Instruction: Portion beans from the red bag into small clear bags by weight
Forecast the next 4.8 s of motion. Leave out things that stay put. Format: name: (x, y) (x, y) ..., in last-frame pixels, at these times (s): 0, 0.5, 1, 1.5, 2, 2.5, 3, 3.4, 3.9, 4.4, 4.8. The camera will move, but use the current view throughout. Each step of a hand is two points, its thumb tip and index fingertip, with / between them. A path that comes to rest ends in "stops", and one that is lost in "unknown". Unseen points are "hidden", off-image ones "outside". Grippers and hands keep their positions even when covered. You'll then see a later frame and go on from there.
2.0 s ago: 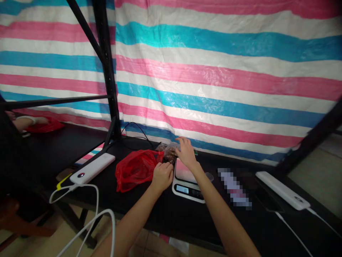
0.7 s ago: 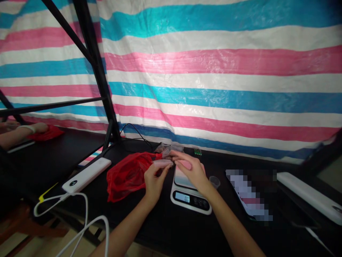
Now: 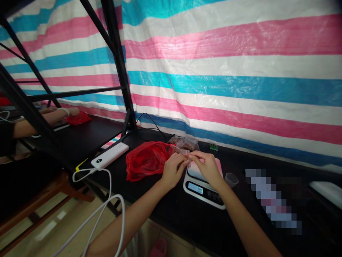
small clear zip bag: (184, 156) (183, 157) (182, 154) (157, 150) (150, 148) (143, 154) (144, 153) (145, 148) (144, 147) (146, 157) (185, 148)
left hand: (188, 161)/(189, 166) (176, 154)/(175, 162) (176, 152)/(180, 153) (141, 148)/(146, 142) (145, 152)/(147, 149) (139, 151)/(142, 148) (139, 151)/(142, 148) (138, 142)/(142, 142) (138, 141)/(142, 142) (146, 143)/(148, 135) (175, 135)/(175, 133)
right hand: (190, 155)/(186, 157) (190, 157)/(192, 163) (189, 155)/(188, 155) (162, 149)/(163, 147) (151, 152)/(150, 144) (151, 151)/(148, 144) (150, 155)/(149, 151) (154, 153)/(153, 152) (145, 156)/(143, 156) (157, 160)/(155, 162) (200, 151)/(197, 152)

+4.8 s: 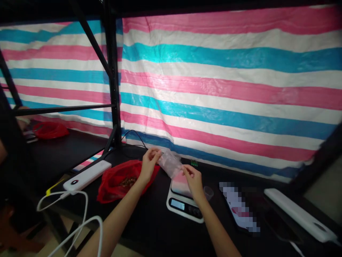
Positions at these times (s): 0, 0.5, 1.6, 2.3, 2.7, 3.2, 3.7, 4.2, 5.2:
small clear zip bag: (170, 163) (180, 154) (180, 155) (183, 161) (182, 160) (182, 162) (182, 161) (183, 160) (210, 174)
left hand: (161, 152)/(161, 150) (178, 162)/(178, 165) (175, 164)/(175, 165) (179, 168)/(179, 169) (180, 169)/(180, 171) (180, 169)/(179, 171) (180, 168)/(179, 169) (180, 166)/(180, 172) (163, 161)/(164, 161)
right hand: (182, 166)/(180, 168) (186, 165)/(184, 164) (186, 167)/(185, 169) (183, 170)/(183, 172) (183, 170)/(182, 171) (181, 170)/(181, 172) (182, 169)/(182, 170) (188, 167)/(184, 165) (210, 166)/(213, 164)

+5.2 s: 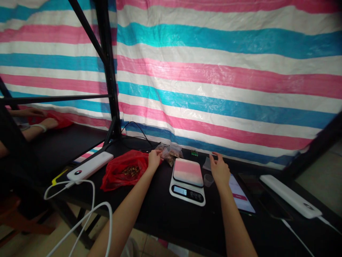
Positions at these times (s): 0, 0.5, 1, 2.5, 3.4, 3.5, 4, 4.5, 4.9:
small clear zip bag: (174, 150) (180, 150) (184, 154) (179, 159) (136, 154) (133, 156) (130, 162) (130, 159) (128, 157)
left hand: (164, 151)/(165, 151) (172, 149)/(171, 148) (183, 164)/(182, 165) (177, 153)/(177, 157) (118, 154)/(121, 155) (116, 153)/(121, 154) (123, 156)/(125, 155) (122, 155)/(124, 155) (117, 153)/(118, 153)
right hand: (210, 155)/(212, 153) (184, 158)/(188, 148) (191, 156)/(189, 149) (183, 160)/(185, 164) (140, 154)/(139, 153) (137, 154)/(136, 153) (132, 156)/(129, 153) (134, 152)/(132, 153) (132, 148)/(132, 149)

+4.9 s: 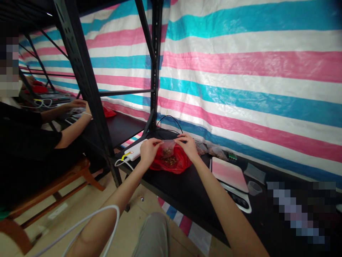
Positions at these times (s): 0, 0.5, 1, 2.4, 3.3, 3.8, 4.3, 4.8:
small clear zip bag: (168, 148) (167, 148) (168, 149) (181, 139) (184, 139) (224, 150) (226, 155) (230, 159)
left hand: (162, 143)/(162, 143) (162, 141)/(162, 141) (163, 142)/(163, 142) (161, 168)/(162, 167) (173, 154)/(174, 150) (218, 154)/(215, 152) (222, 163)/(218, 160) (225, 168)/(222, 166)
right hand: (175, 141)/(174, 141) (175, 144)/(175, 138) (171, 148)/(170, 145) (182, 145)/(182, 147) (186, 148)/(186, 147) (234, 147)/(232, 146) (238, 152)/(234, 150) (239, 153)/(235, 152)

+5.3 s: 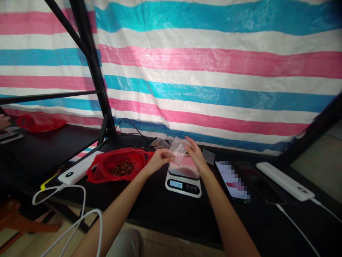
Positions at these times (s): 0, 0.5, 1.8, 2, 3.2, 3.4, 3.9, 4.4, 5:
small clear zip bag: (178, 150) (174, 145) (174, 142) (175, 142) (173, 145) (175, 143) (174, 145) (175, 146) (208, 142)
left hand: (175, 159)/(174, 157) (173, 154)/(172, 153) (167, 150)/(167, 152) (167, 150)/(167, 152) (167, 152)/(167, 156) (169, 152)/(168, 154) (172, 155)/(171, 158) (172, 155)/(171, 159) (168, 151)/(171, 154)
right hand: (184, 147)/(183, 140) (179, 150)/(178, 149) (178, 152)/(178, 154) (178, 152)/(178, 154) (175, 155)/(175, 155) (176, 154)/(176, 154) (174, 156)/(173, 156) (173, 157)/(174, 156) (206, 144)/(212, 145)

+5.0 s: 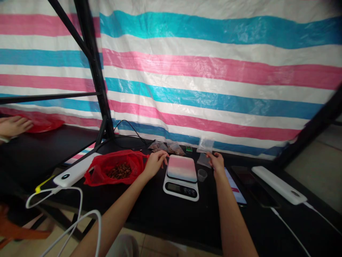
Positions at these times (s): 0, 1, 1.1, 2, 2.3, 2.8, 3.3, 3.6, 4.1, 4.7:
small clear zip bag: (206, 146) (204, 157) (203, 157) (205, 158) stops
small clear zip bag: (176, 148) (176, 148) (176, 148) (176, 148) (176, 148) (172, 144) (167, 152) (164, 156) (170, 156) (172, 159)
left hand: (166, 154)/(169, 157) (170, 157)/(171, 160) (170, 157)/(172, 160) (171, 158)/(172, 161) (169, 157)/(171, 159) (163, 150)/(165, 150) (167, 155)/(166, 157) (163, 151)/(162, 155) (169, 156)/(166, 162) (170, 157)/(169, 162)
right hand: (204, 147)/(209, 149) (207, 163)/(208, 163) (207, 164)/(208, 164) (211, 164)/(210, 163) (189, 150)/(191, 147) (177, 145)/(176, 138) (176, 154)/(168, 146) (166, 155)/(163, 152) (175, 152)/(171, 152) (171, 156)/(172, 162)

